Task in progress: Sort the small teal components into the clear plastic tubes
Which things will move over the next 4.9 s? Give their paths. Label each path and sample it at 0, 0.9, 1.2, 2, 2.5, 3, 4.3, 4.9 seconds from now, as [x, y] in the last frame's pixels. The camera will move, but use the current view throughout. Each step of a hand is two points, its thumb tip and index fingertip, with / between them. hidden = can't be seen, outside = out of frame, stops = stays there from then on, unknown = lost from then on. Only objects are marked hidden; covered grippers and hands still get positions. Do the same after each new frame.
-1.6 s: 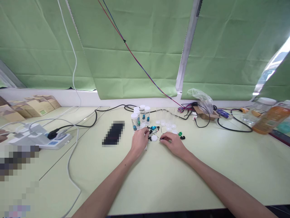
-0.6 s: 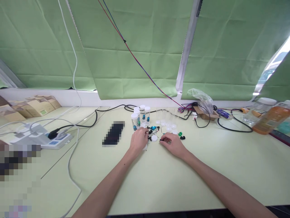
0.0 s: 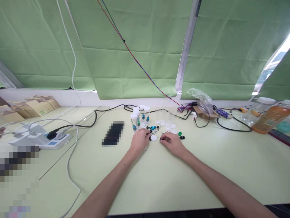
left hand: [149, 133]/[150, 137] [153, 127]/[154, 127] [155, 129]/[155, 129] [156, 126]/[158, 126] [156, 132]/[156, 131] [156, 132]/[155, 131] [152, 127]/[150, 126] [153, 129]/[152, 127]
right hand: [161, 140]/[161, 141] [161, 142]/[160, 142] [161, 141]/[160, 142] [162, 140]/[160, 140] [162, 140]/[159, 137] [168, 135]/[164, 133] [162, 136]/[158, 132] [160, 136]/[158, 133]

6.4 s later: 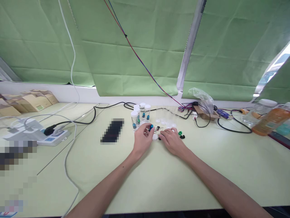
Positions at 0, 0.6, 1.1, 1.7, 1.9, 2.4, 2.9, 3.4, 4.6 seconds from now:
teal flower-shaped component with thin stem: [151, 127] [152, 127] [152, 127] [152, 128] [152, 128] [153, 129] [153, 130] [152, 131] [152, 132]
left hand: [154, 128]/[153, 126] [155, 128]/[153, 126] [155, 128]/[154, 127] [155, 129]/[154, 128] [155, 129]/[154, 128] [155, 130]/[154, 129] [155, 130]/[154, 129] [154, 132]/[154, 129] [150, 134]/[155, 131]
right hand: [160, 134]/[160, 137] [159, 136]/[157, 132] [158, 137]/[158, 134] [159, 137]/[159, 135] [159, 136]/[159, 135] [162, 134]/[160, 130] [168, 131]/[162, 127] [170, 130]/[165, 127] [167, 132]/[163, 131]

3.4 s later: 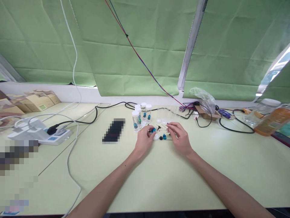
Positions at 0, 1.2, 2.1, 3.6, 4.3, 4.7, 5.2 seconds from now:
teal flower-shaped component with thin stem: [154, 130] [154, 132] [156, 133] [160, 137] [167, 143] [167, 143] [157, 130]
left hand: [155, 132]/[156, 129] [151, 134]/[156, 130] [153, 135]/[159, 132] [160, 139]/[163, 135] [172, 145]/[170, 144] [172, 146]/[172, 142] [161, 131]/[159, 129]

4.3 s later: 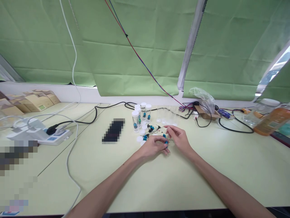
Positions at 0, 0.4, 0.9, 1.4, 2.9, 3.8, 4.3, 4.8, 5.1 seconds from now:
teal flower-shaped component with thin stem: [166, 143] [167, 143] [157, 130] [156, 130] [162, 135] [162, 138] stops
left hand: [172, 145]/[170, 144] [172, 146]/[172, 142] [161, 131]/[159, 129] [161, 131]/[159, 129] [167, 136]/[166, 135] [164, 134]/[165, 136] stops
right hand: [168, 128]/[164, 128] [168, 129]/[163, 128] [168, 131]/[164, 129] [167, 133]/[162, 132] [165, 132]/[164, 134] stops

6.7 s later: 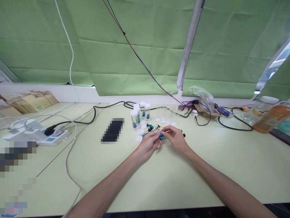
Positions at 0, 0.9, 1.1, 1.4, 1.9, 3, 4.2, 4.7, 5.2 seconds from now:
teal flower-shaped component with thin stem: [161, 136] [161, 137] [161, 136] [161, 137] [161, 137] [156, 130] [157, 133] stops
left hand: [162, 133]/[163, 135] [161, 133]/[162, 134] [161, 133]/[162, 134] [161, 133]/[162, 134] [161, 133]/[163, 134] [156, 126]/[157, 129] [158, 128]/[159, 131] stops
right hand: [162, 132]/[162, 132] [162, 133]/[162, 132] [162, 133]/[162, 133] [162, 132]/[162, 132] [162, 133]/[162, 132] [167, 133]/[166, 134] [171, 137]/[170, 140] [171, 132]/[169, 134] [167, 129]/[166, 130]

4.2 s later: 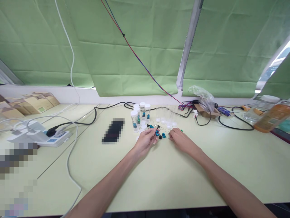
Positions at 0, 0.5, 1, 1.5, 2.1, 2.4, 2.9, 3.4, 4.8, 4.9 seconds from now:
teal flower-shaped component with thin stem: [157, 133] [158, 134] [158, 134] [158, 135] [159, 136] [161, 137] stops
left hand: [158, 128]/[159, 131] [159, 129]/[160, 132] [160, 130]/[160, 132] [160, 130]/[161, 132] [162, 131]/[162, 134] [162, 132]/[164, 136] stops
right hand: [172, 137]/[171, 140] [171, 131]/[170, 133] [168, 129]/[166, 130] [166, 132]/[164, 127] [167, 129]/[165, 132] [166, 130]/[165, 132] [165, 132]/[163, 134] stops

